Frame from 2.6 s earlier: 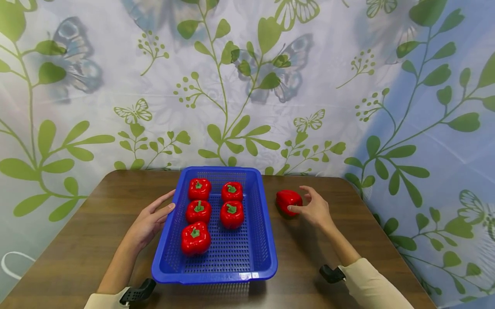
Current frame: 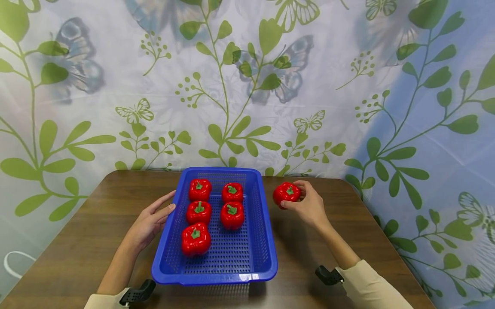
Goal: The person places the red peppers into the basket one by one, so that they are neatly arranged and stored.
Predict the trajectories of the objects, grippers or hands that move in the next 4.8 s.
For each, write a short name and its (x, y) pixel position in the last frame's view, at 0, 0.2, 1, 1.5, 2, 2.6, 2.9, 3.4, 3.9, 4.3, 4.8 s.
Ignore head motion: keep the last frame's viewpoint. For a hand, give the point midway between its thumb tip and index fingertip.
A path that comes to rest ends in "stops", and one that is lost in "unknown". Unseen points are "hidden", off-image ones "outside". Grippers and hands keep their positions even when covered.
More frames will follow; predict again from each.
red bell pepper: (286, 195) (285, 194) (273, 186) (259, 190) (248, 206) (237, 226) (236, 232) (233, 233) stops
right hand: (293, 193) (291, 192) (279, 184) (264, 189) (253, 204) (243, 226) (240, 231) (238, 234) stops

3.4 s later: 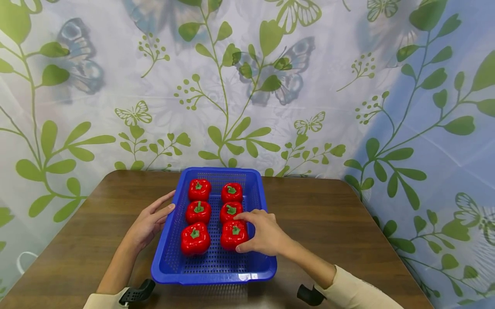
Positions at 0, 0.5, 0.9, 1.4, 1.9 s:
right hand: (238, 236) (236, 237) (236, 236) (236, 236) (242, 224)

